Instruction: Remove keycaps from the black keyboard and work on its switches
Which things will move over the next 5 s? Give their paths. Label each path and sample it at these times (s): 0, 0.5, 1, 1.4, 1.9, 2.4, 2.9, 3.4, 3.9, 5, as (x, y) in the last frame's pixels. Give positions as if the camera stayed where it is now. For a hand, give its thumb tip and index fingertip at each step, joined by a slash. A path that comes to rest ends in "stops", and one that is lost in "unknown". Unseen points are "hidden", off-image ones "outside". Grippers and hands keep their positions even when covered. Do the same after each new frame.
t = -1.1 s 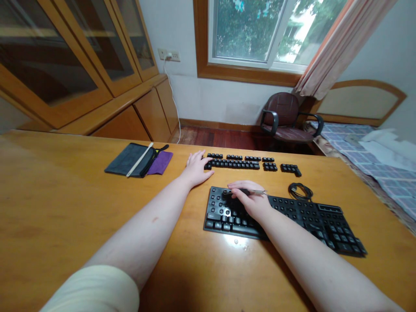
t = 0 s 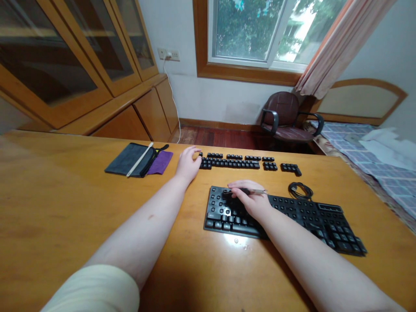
wire keycap puller with black handle: (245, 191) (245, 190) (245, 190) (245, 190) (246, 191) (246, 190) (245, 190) (246, 190) (236, 197) (252, 183)
left hand: (200, 157)/(202, 152) (210, 168)/(210, 161) (211, 169)/(210, 167) (210, 169)/(209, 165) (210, 168)/(209, 164) (205, 169)/(208, 154) (208, 170)/(209, 154) (224, 176)/(227, 175) (233, 192)/(234, 192) (234, 187)/(236, 188)
right hand: (233, 190)/(230, 189) (233, 190)/(229, 189) (233, 190)/(229, 189) (233, 190)/(229, 190) (233, 190)/(229, 189) (233, 190)/(229, 190) (233, 191)/(229, 190) (233, 191)/(237, 199) (224, 204)/(226, 203) (242, 180)/(242, 190)

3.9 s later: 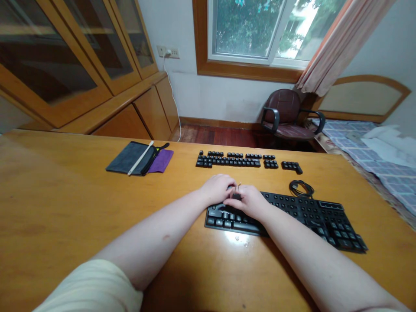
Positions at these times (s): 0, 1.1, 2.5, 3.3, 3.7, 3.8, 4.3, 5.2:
wire keycap puller with black handle: (237, 195) (253, 181) (252, 175) stops
black keycap: hidden (236, 193) (235, 177) (234, 174) (228, 167) (225, 164) (224, 173) (222, 173)
left hand: (234, 190)/(235, 190) (235, 185)/(237, 186) (235, 180)/(237, 176) (234, 178)/(234, 173) (230, 171)/(228, 164) (226, 168)/(227, 162) (224, 179)/(223, 173) (223, 175)/(224, 174)
right hand: (225, 202)/(227, 201) (243, 177)/(243, 188) (254, 167)/(247, 173) (255, 167)/(247, 170) stops

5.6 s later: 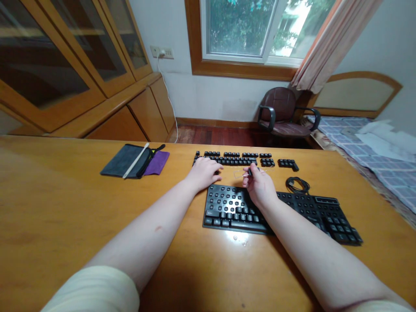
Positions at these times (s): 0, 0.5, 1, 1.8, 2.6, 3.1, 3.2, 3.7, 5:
wire keycap puller with black handle: (250, 172) (249, 171) (250, 171) (250, 172) (250, 172) (250, 173) (250, 173) (251, 173) (230, 200)
black keyboard: (283, 215) (283, 215) (283, 215) (283, 215) (283, 215) (283, 215) (283, 215) (283, 215) (268, 219)
black keycap: (216, 172) (214, 171) (217, 173) (211, 167) stops
left hand: (221, 178)/(221, 171) (217, 175)/(217, 173) (219, 177)/(218, 171) (213, 169)/(213, 167) (212, 168)/(212, 165) (209, 164)/(211, 161) (207, 163)/(210, 160) (215, 171)/(220, 169) (232, 232)/(228, 197)
right hand: (252, 164)/(245, 169) (252, 163)/(245, 169) (252, 164)/(245, 169) (252, 164)/(245, 169) (252, 164)/(245, 169) (252, 164)/(245, 169) (252, 164)/(246, 169) (254, 164)/(246, 169) (218, 211)/(218, 213)

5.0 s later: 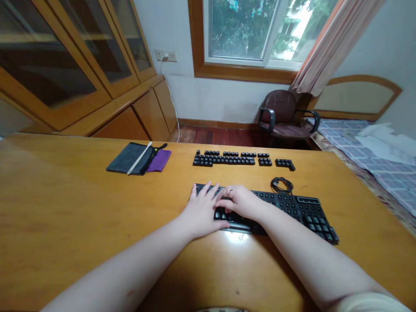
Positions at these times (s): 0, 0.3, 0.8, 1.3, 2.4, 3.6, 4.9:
wire keycap puller with black handle: (228, 196) (229, 203) (247, 178) (248, 173) (248, 172) (252, 172) (254, 172)
black keycap: hidden hidden (228, 188) (234, 175) (230, 172) (232, 171) (216, 173)
left hand: (229, 226)/(227, 193) (230, 226)/(226, 191) (230, 196)/(225, 174) (234, 179)/(237, 173) (229, 177)/(228, 172) (232, 176)/(222, 171) (219, 178)/(218, 174)
right hand: (216, 206)/(216, 208) (218, 210)/(218, 213) (239, 171)/(235, 180) (251, 162)/(244, 169) (233, 176)/(235, 169) (244, 168)/(240, 168) (243, 167)/(240, 169)

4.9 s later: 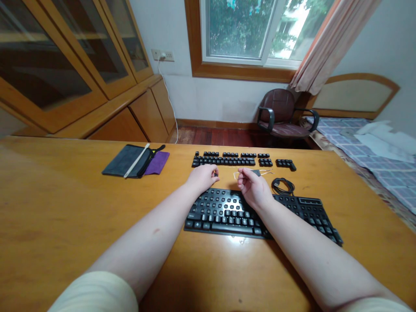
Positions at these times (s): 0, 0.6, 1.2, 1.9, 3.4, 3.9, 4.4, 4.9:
wire keycap puller with black handle: (255, 173) (255, 173) (254, 174) (254, 173) (254, 172) (254, 173) (250, 174) (243, 182)
black keycap: (215, 175) (218, 173) (216, 172) (218, 172) (211, 165) stops
left hand: (218, 179)/(217, 175) (216, 175)/(219, 173) (219, 174)/(219, 173) (217, 174)/(219, 172) (215, 168)/(215, 166) (214, 168)/(215, 165) (211, 162)/(212, 160) (232, 186)/(229, 187)
right hand: (244, 169)/(241, 170) (243, 169)/(240, 170) (242, 169)/(239, 171) (243, 170)/(239, 171) (242, 169)/(239, 171) (242, 169)/(239, 171) (250, 165)/(239, 172) (230, 185)/(233, 185)

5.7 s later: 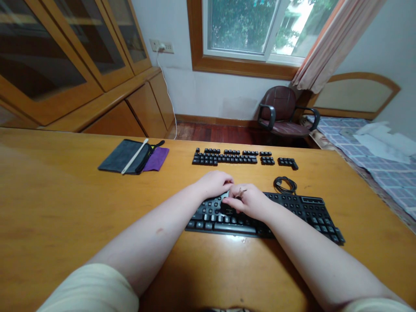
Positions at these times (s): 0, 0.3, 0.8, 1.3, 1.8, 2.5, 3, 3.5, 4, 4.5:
wire keycap puller with black handle: (239, 196) (236, 196) (240, 205) (242, 204) (253, 175) stops
black keycap: hidden hidden hidden hidden (236, 181) (234, 173) (231, 170) (233, 170) (233, 171) (222, 159)
left hand: (232, 186)/(233, 187) (233, 186)/(233, 187) (233, 186)/(233, 186) (233, 186)/(233, 186) (230, 182)/(235, 175) (234, 178)/(236, 170) (233, 174)/(236, 169) (234, 174)/(237, 169) (234, 175)/(236, 168) (226, 163)/(226, 160)
right hand: (224, 200)/(232, 208) (223, 200)/(232, 208) (225, 214)/(230, 213) (230, 201)/(236, 211) (256, 164)/(251, 172) (255, 161)/(251, 167) (254, 161)/(250, 166) (256, 162)/(251, 167) stops

